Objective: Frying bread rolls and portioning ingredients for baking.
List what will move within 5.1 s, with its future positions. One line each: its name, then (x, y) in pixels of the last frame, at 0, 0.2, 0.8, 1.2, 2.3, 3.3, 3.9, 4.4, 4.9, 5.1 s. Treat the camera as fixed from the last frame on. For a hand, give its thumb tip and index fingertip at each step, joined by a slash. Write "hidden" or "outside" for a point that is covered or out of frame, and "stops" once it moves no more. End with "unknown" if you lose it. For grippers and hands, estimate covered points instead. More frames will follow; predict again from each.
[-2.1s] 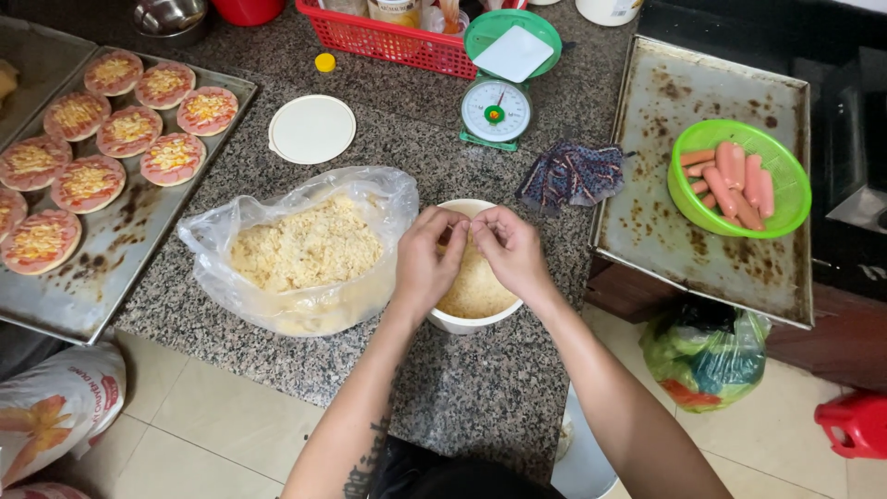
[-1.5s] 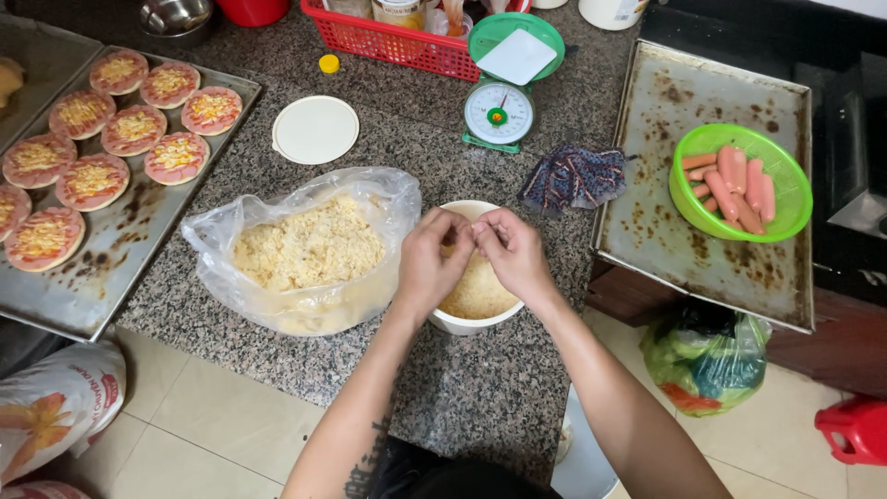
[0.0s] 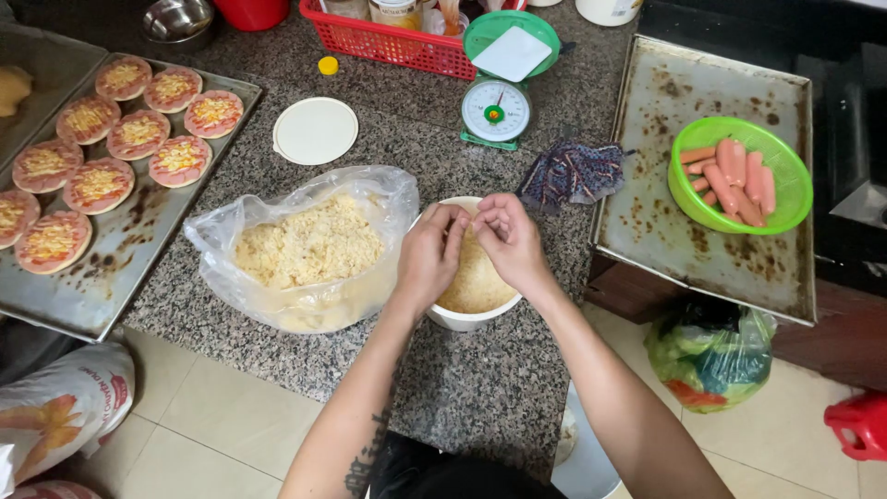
lump of shredded cheese: hidden hidden hidden hidden hidden (260, 210) (286, 215) (462, 240) (471, 233) (467, 233)
left hand: (467, 223)/(466, 221) (459, 215)/(458, 219) (456, 219)/(453, 220) (413, 227)/(418, 217) (296, 236)/(303, 234) (255, 209)/(250, 204) (286, 213)/(291, 210) (457, 243)/(462, 219) (461, 226)/(460, 222) (462, 221)/(463, 220)
right hand: (474, 226)/(481, 208) (480, 223)/(486, 206) (484, 221)/(485, 205) (475, 236)/(472, 218) (415, 219)/(412, 217) (510, 249)/(498, 251) (467, 219)/(457, 221) (473, 216)/(451, 231) (476, 222)/(463, 218) (471, 223)/(459, 221)

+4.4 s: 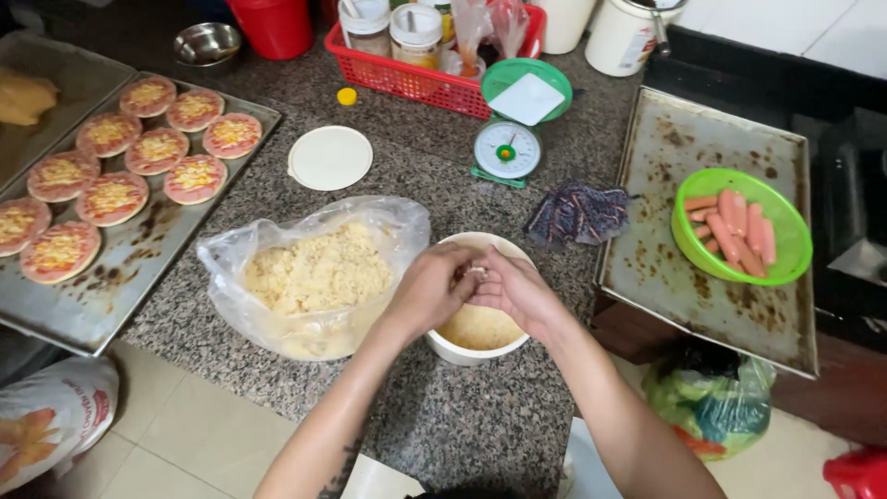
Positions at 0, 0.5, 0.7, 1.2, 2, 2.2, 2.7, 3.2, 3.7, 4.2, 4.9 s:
lump of shredded cheese: (478, 273) (487, 266) (483, 267) (477, 258) (498, 262) (500, 261) (509, 262) stops
left hand: (474, 276)/(480, 253) (478, 260)/(478, 256) (480, 255)/(480, 254) (472, 253)/(474, 252) (471, 259)/(470, 261) (471, 257)/(473, 257) (472, 253)/(471, 254) (477, 260)/(476, 261) (477, 260)/(473, 255) (480, 265)/(476, 265) (464, 256)/(466, 255)
right hand: (490, 250)/(466, 263) (492, 256)/(478, 251) (487, 257)/(475, 254) (487, 255)/(478, 255) (481, 264)/(477, 263) (483, 263)/(476, 260) (491, 260)/(485, 259) (485, 263)/(481, 260) (489, 262)/(485, 258) (488, 262)/(481, 258) (484, 270)/(486, 258)

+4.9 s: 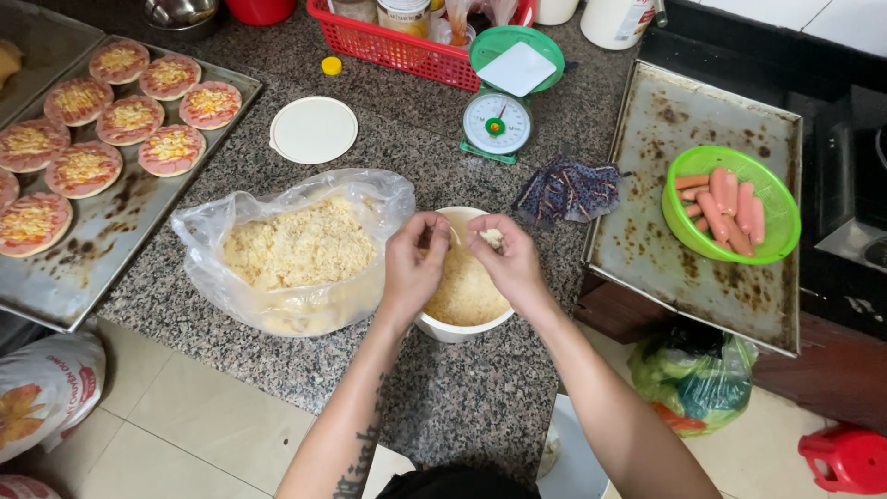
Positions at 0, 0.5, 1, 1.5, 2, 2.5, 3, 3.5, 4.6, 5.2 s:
left hand: (446, 226)/(448, 226) (452, 232)/(453, 229) (458, 245)/(450, 246) (436, 231)/(438, 232) (465, 244)/(462, 235) (456, 233)/(458, 228) (456, 233)/(454, 231) (452, 229)/(451, 229) (443, 223)/(446, 220) (455, 231)/(454, 231)
right hand: (466, 241)/(470, 230) (474, 233)/(467, 232) (467, 238)/(464, 236) (484, 230)/(481, 225) (480, 241)/(473, 208) (469, 236)/(463, 231) (473, 233)/(469, 233) (471, 233)/(466, 234) (487, 229)/(472, 217) (471, 234)/(467, 234)

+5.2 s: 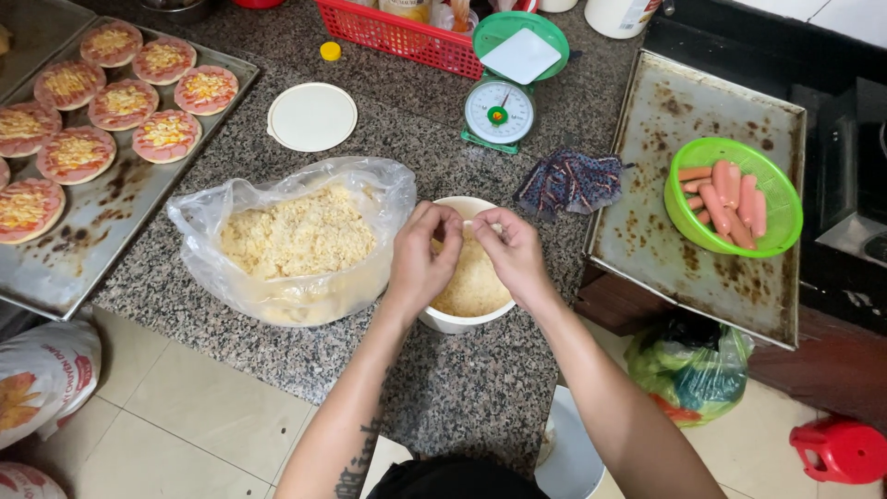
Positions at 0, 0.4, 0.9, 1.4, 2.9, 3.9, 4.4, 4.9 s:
left hand: (457, 222)/(455, 223) (463, 226)/(460, 225) (446, 218)/(446, 218) (449, 216)/(448, 218) (448, 218)/(448, 218) (448, 221)/(449, 225) (470, 237)/(468, 226) (452, 216)/(454, 214)
right hand: (473, 225)/(468, 225) (485, 222)/(479, 218) (491, 214)/(485, 214) (483, 220)/(477, 219) (476, 228)/(470, 227) (488, 220)/(479, 220) (492, 220)/(478, 201) (490, 218)/(477, 210)

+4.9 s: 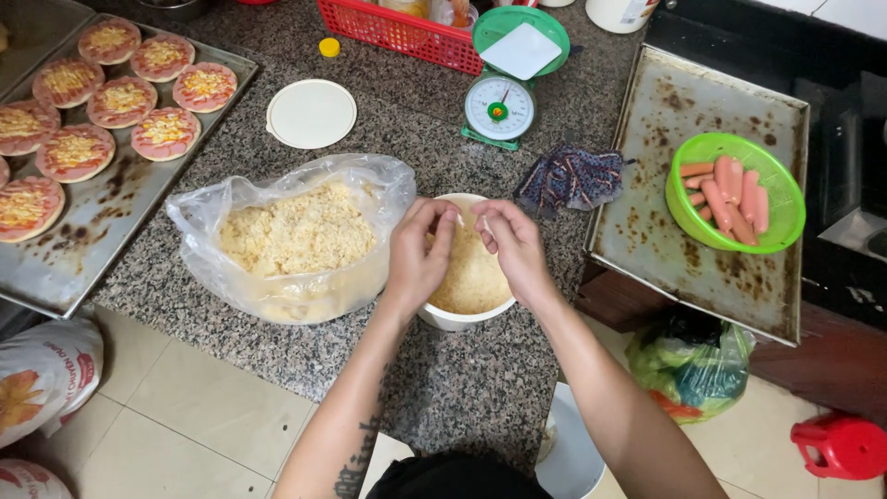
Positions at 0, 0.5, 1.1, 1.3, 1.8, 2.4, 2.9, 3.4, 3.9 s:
left hand: (451, 214)/(454, 211) (453, 212)/(453, 215) (457, 219)/(456, 218) (457, 220)/(457, 221) (463, 226)/(460, 224) (468, 232)/(464, 223) (458, 221)/(461, 217) (465, 229)/(459, 226) (448, 214)/(449, 214)
right hand: (490, 215)/(477, 207) (480, 218)/(474, 217) (479, 219)/(473, 218) (479, 223)/(468, 223) (478, 231)/(469, 205) (479, 233)/(471, 199) (472, 225)/(464, 224) (474, 226)/(470, 226) (474, 223)/(472, 225)

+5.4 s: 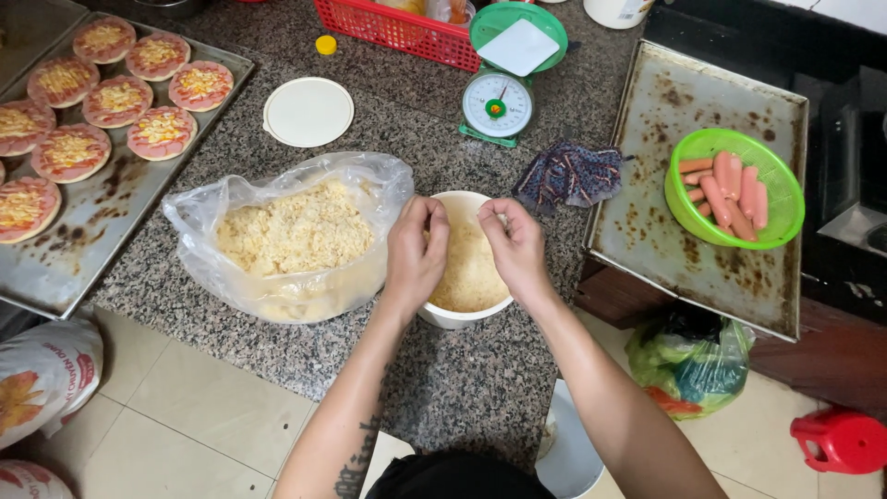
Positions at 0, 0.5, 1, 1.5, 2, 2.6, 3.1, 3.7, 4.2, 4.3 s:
lump of shredded cheese: (500, 219) (479, 225) (464, 219) (488, 222) (489, 224) (489, 223) (489, 225) (492, 223) stops
left hand: (441, 213)/(439, 215) (467, 231)/(466, 214) (455, 215)/(455, 210) (458, 222)/(456, 220) (462, 223)/(458, 222) (463, 224)/(460, 221) (458, 221)/(456, 219) (454, 219)/(451, 218) (452, 218)/(451, 219) (448, 214)/(448, 216)
right hand: (481, 216)/(477, 216) (482, 229)/(478, 194) (475, 220)/(462, 219) (474, 220)/(470, 220) (471, 222)/(468, 221) (474, 220)/(469, 220) (469, 224)/(465, 222) (477, 221)/(472, 221) stops

